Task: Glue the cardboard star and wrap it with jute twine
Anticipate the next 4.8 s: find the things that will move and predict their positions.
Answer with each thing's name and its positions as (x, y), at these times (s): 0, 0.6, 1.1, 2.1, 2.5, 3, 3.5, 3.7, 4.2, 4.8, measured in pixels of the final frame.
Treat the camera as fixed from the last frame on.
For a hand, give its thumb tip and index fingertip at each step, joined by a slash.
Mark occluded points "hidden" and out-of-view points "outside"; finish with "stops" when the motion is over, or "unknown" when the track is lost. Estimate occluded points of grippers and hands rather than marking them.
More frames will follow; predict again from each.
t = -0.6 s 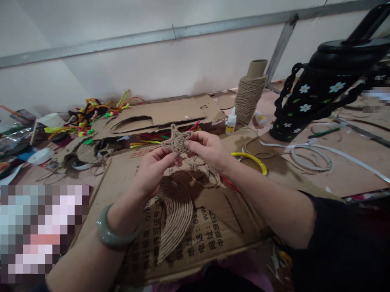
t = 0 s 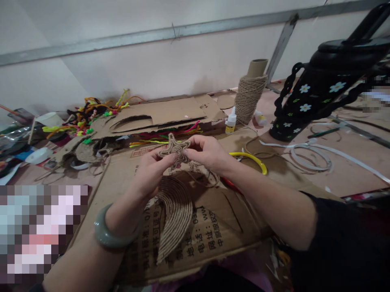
right hand: (183, 152)/(184, 151) (183, 154)/(182, 148) (183, 155)/(183, 149) (182, 151)/(181, 147) (182, 155)/(182, 156) (182, 157)/(182, 158) (183, 157)/(180, 151) (183, 159)/(181, 153) (186, 160)/(181, 155) (182, 154)/(181, 147)

